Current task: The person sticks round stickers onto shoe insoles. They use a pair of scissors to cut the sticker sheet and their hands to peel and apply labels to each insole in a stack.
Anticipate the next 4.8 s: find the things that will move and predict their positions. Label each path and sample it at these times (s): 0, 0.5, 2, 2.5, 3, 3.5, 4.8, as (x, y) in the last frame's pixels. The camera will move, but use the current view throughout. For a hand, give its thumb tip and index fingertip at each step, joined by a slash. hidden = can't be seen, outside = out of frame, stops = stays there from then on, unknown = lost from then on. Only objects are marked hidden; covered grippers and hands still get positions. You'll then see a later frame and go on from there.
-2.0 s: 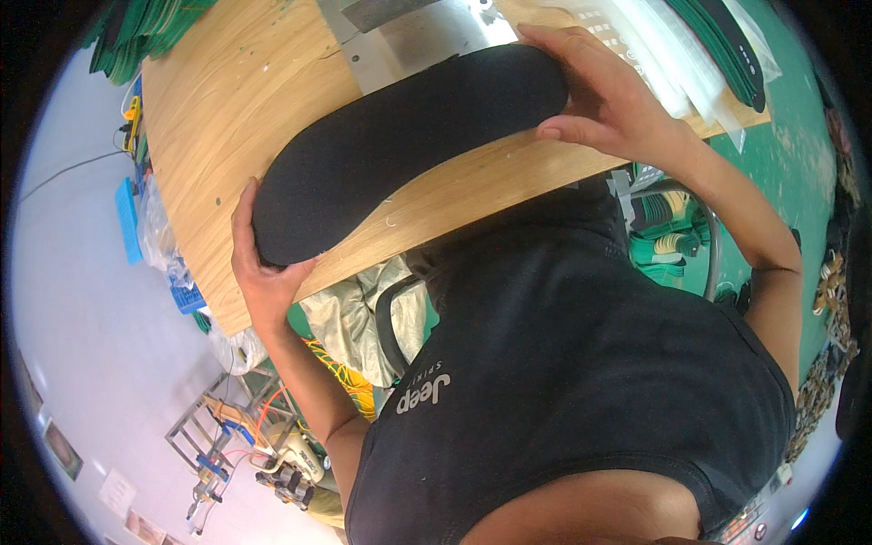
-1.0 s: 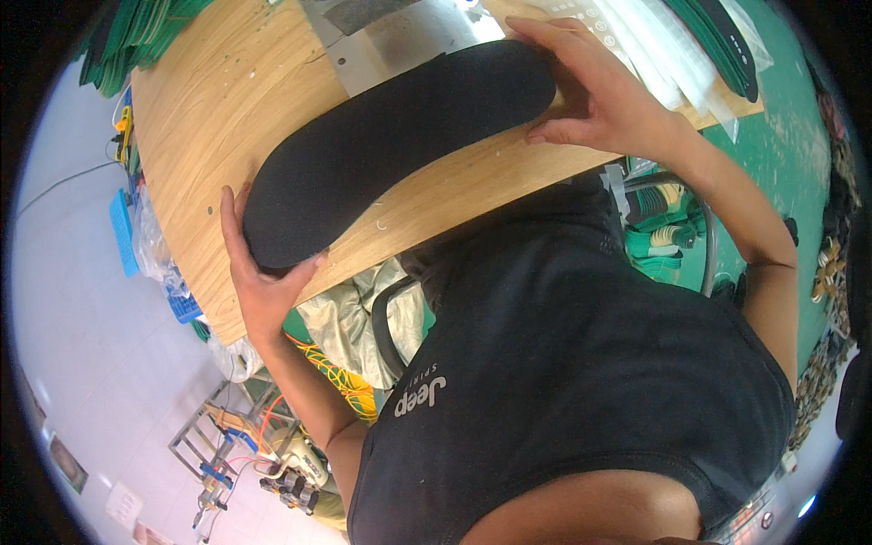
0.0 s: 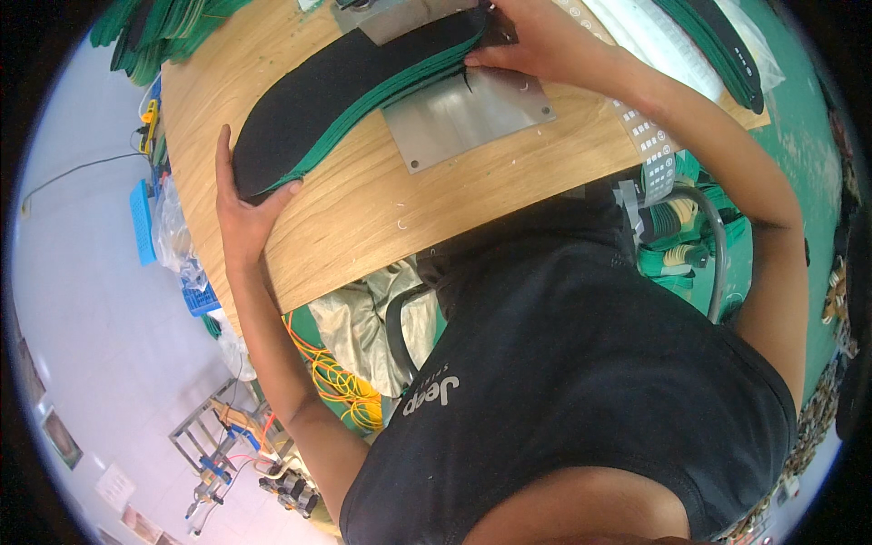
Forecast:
clear strip of white logo stickers: (640, 125) (640, 125) (550, 80) (543, 73) (539, 76) (544, 88) (531, 125)
black scissors: hidden hidden hidden hidden outside hidden (619, 229)
left hand: (299, 182)/(231, 126) (291, 187)/(222, 137) (523, 132)/(536, 135) (526, 119)/(538, 124) (523, 115)/(538, 117) (518, 108)/(534, 103) (507, 134)/(509, 134)
right hand: (479, 55)/outside (498, 57)/(477, 9) outside outside outside unknown

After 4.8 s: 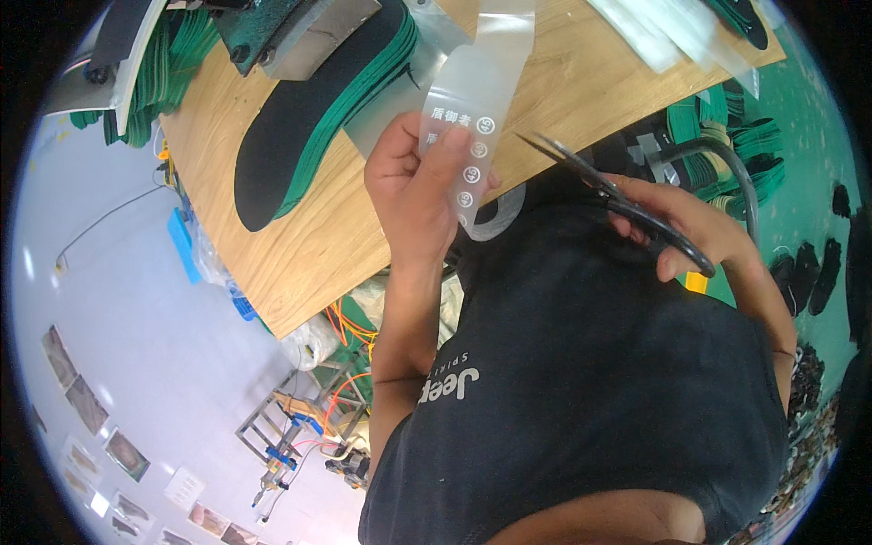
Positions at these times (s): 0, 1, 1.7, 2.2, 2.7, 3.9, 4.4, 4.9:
clear strip of white logo stickers: (466, 120) (514, 140) (512, 166) (544, 167) (537, 89) (511, 100) (507, 101) (512, 106)
black scissors: (620, 202) (602, 188) (760, 154) outside outside stops
left hand: (454, 131)/(460, 127) (508, 135)/(508, 132) (519, 116)/(516, 108) (524, 166)/(537, 148) (241, 208)/(233, 177) (305, 198)/(230, 164) (289, 211)/(241, 173) (260, 219)/(225, 182)
right hand: (663, 286)/(591, 176) (644, 271)/(574, 179) (754, 237)/(724, 119) outside (530, 45)/(513, 59) outside/(446, 4) outside/(454, 8) outside/(465, 6)

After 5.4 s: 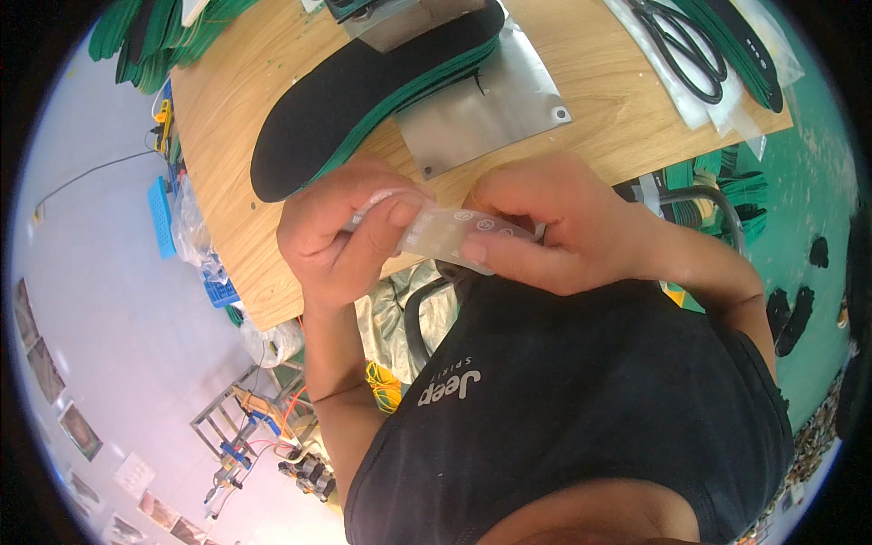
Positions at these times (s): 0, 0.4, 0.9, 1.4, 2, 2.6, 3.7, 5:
clear strip of white logo stickers: (456, 234) (482, 135) (497, 115) (506, 112) (502, 117) (499, 122) (497, 130) (507, 119)
left hand: (416, 209)/(414, 194) (375, 88)/(327, 34) (403, 98)/(356, 44) (396, 96)/(351, 46) (397, 99)/(351, 44) (393, 101)/(349, 47) (383, 99)/(353, 44) (311, 97)/(308, 113)
right hand: (475, 252)/(500, 235) (492, 129)/(506, 162) (480, 58)/(474, 81) (486, 54)/(478, 69) (482, 62)/(471, 75) (475, 65)/(469, 82) (484, 66)/(476, 85) (495, 58)/(484, 70)

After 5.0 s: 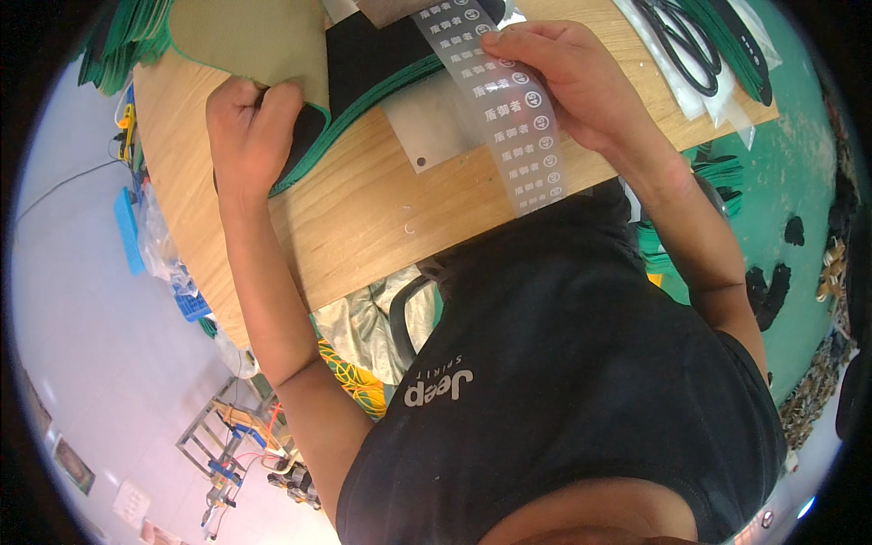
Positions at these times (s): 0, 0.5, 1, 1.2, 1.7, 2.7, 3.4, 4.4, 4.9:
stack of black and green insoles: (334, 79) (352, 69) (324, 82) (325, 84) (331, 84) (345, 73) (351, 72) (328, 85) (335, 83)
clear strip of white logo stickers: (504, 106) (499, 113) (513, 109) (501, 108) (495, 107) (540, 106) (564, 106) (492, 109) (490, 115)
left hand: (286, 84)/(282, 102) (388, 87)/(344, 16) (259, 78)/(259, 63) (268, 78)/(270, 73) (281, 72)/(282, 82) (352, 83)/(324, 30) (361, 91)/(334, 30) (275, 42)/(265, 22) (296, 37)/(297, 34)
right hand: (494, 41)/(479, 54) (498, 43)/(490, 60) (517, 24)/(503, 46) (494, 36)/(486, 69) (497, 44)/(480, 55) (543, 3)/(524, 14) (598, 13)/(575, 18) (474, 34)/(479, 60) (478, 35)/(489, 70)

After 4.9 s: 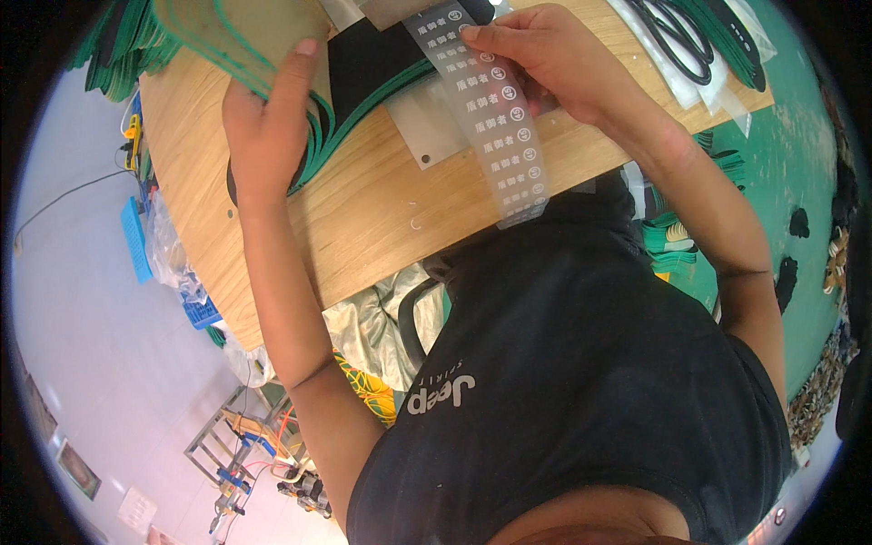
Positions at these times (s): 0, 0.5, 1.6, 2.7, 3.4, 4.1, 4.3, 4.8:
left hand: (302, 41)/(302, 39) (332, 46)/(325, 53) (328, 44)/(332, 35) (314, 41)/(328, 30) (318, 37)/(331, 29) (322, 40)/(333, 31) stops
right hand: (475, 35)/(488, 69) (467, 41)/(479, 72) (476, 44)/(480, 72) (484, 48)/(489, 76) stops

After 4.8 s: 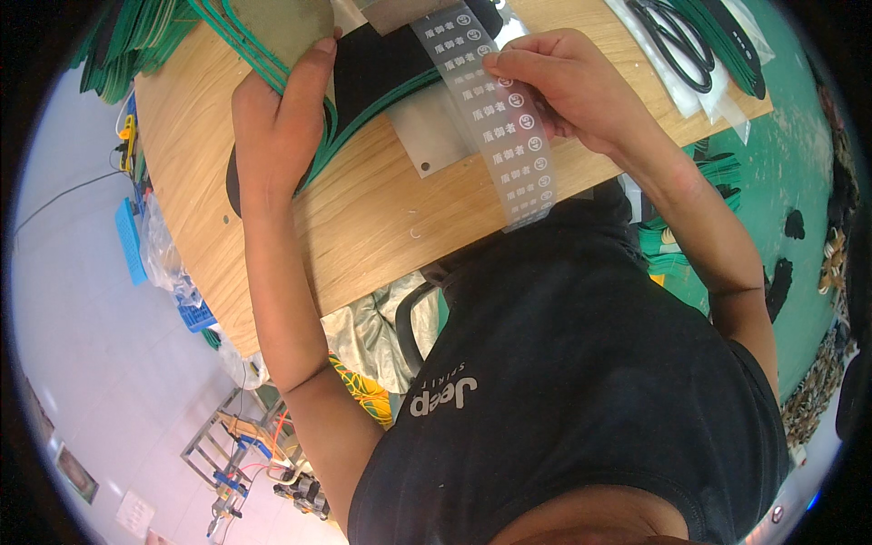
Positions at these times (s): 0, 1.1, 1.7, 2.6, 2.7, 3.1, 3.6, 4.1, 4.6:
stack of black and green insoles: (347, 89) (358, 69) (331, 97) (333, 98) (332, 98) (349, 90) (348, 93) (340, 92) (339, 92)
clear strip of white logo stickers: (495, 116) (497, 125) (514, 113) (514, 112) (511, 110) (485, 118) (484, 120) (492, 115) (494, 115)
left hand: (321, 44)/(331, 38) (391, 89)/(342, 29) (277, 82)/(266, 63) (258, 80)/(240, 58) (263, 80)/(247, 61) (315, 76)/(308, 67) (326, 57)/(315, 47) (294, 45)/(301, 36) (288, 41)/(294, 31)
right hand: (488, 59)/(490, 83) (486, 54)/(494, 89) (517, 21)/(510, 51) (510, 45)/(500, 74) (516, 29)/(497, 56) (470, 62)/(469, 91) (470, 56)/(480, 88) (483, 55)/(489, 86) (485, 56)/(491, 86)

